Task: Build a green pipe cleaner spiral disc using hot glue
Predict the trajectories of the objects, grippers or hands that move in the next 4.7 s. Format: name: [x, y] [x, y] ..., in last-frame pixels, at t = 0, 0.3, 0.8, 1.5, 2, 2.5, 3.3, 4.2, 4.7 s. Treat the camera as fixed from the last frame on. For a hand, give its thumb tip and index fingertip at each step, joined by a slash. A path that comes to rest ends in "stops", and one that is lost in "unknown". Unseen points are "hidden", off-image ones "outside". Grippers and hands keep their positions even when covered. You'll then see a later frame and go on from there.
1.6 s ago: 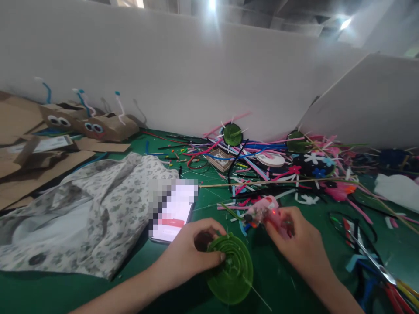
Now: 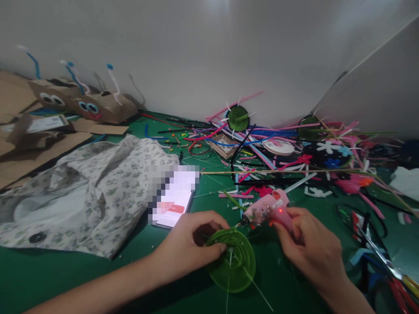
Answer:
green pipe cleaner spiral disc: [231, 260] [230, 258] [230, 255] [230, 254] [231, 257] [231, 254] [230, 252] [229, 248] [229, 245]
pink hot glue gun: [272, 209] [272, 210] [273, 209] [274, 209] [273, 209] [274, 209] [275, 209] [277, 207] [283, 205]
left hand: [225, 247]/[229, 237] [222, 245]/[229, 235] [225, 243]/[227, 233] [225, 243]/[227, 233] [223, 245]/[228, 235] [224, 242]/[227, 232] [224, 242]/[227, 233] [222, 238]/[226, 230] [222, 234]/[223, 226]
right hand: [279, 220]/[296, 240] [279, 222]/[298, 243] [279, 221]/[298, 243] [280, 221]/[300, 244] [279, 221]/[298, 244] [280, 221]/[300, 244] [281, 220]/[302, 244] [281, 219]/[305, 244] [285, 216]/[309, 243]

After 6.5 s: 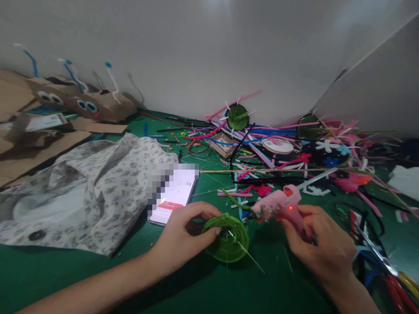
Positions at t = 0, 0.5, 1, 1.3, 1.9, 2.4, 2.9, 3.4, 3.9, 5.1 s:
green pipe cleaner spiral disc: [227, 239] [228, 240] [228, 242] [229, 243] [229, 243] [230, 241] [229, 239] [230, 240] [230, 240] [230, 249]
left hand: [219, 229]/[220, 222] [219, 230]/[223, 224] [217, 232]/[225, 227] [217, 232]/[226, 230] [217, 232]/[228, 231] [216, 231]/[226, 230] [215, 229]/[223, 227] [216, 229]/[225, 227] [216, 230]/[225, 228] [222, 236]/[228, 233]

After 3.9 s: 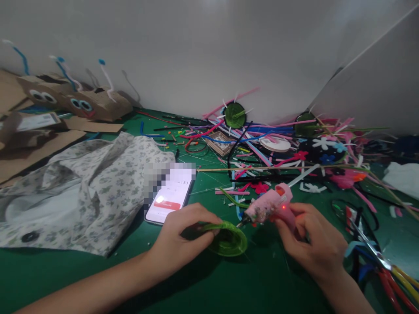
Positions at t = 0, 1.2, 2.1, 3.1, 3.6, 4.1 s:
green pipe cleaner spiral disc: [227, 238] [227, 247] [226, 244] [227, 240] [232, 285] [232, 277]
pink hot glue gun: [274, 203] [274, 204] [277, 204] [277, 198] [265, 206] [274, 211]
left hand: [213, 229]/[221, 226] [219, 235]/[225, 231] [216, 233]/[223, 229] [215, 228]/[220, 224] [221, 263]/[233, 261] [221, 259]/[231, 257]
right hand: [279, 215]/[301, 241] [277, 215]/[299, 241] [278, 214]/[301, 241] [277, 208]/[294, 223] [268, 192]/[271, 195] [238, 156]/[240, 153]

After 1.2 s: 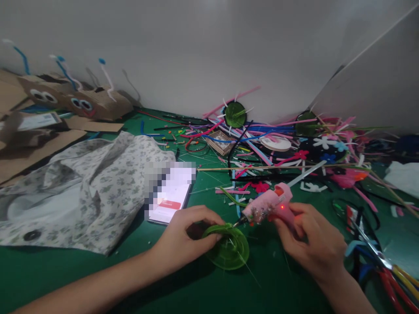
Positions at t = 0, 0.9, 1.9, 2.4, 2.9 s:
green pipe cleaner spiral disc: [227, 246] [226, 243] [227, 239] [232, 283] [232, 275]
pink hot glue gun: [274, 203] [277, 203] [277, 197] [265, 205] [274, 210]
left hand: [219, 233]/[224, 230] [216, 232]/[223, 228] [215, 227]/[220, 223] [221, 262]/[233, 260] [221, 258]/[231, 255]
right hand: [277, 214]/[299, 239] [278, 213]/[301, 239] [277, 207]/[294, 222] [268, 191]/[271, 194] [239, 155]/[240, 152]

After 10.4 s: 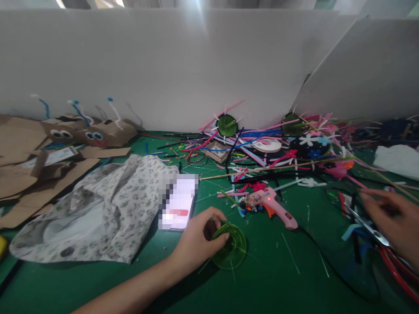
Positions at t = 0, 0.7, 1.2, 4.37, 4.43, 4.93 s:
left hand: [225, 235]/[225, 223] [225, 236]/[223, 218] [226, 238]/[231, 213] [225, 243]/[226, 234] stops
right hand: [349, 197]/[351, 189] [232, 164]/[231, 165] [266, 185]/[263, 183] unknown

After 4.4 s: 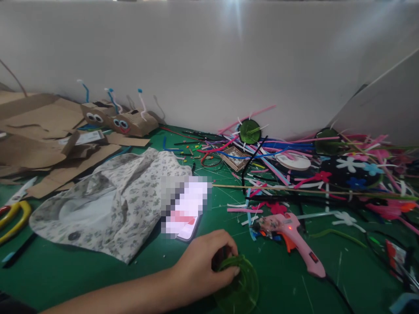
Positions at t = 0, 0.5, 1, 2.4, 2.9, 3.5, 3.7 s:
long green pipe cleaner: hidden hidden hidden [309, 225] [368, 266] [347, 306] [344, 310]
left hand: [232, 272]/[234, 262] [232, 271]/[233, 262] [234, 269]/[233, 261] [237, 267]/[239, 253] [237, 266]/[239, 253] [236, 264]/[239, 254] [235, 262]/[238, 253]

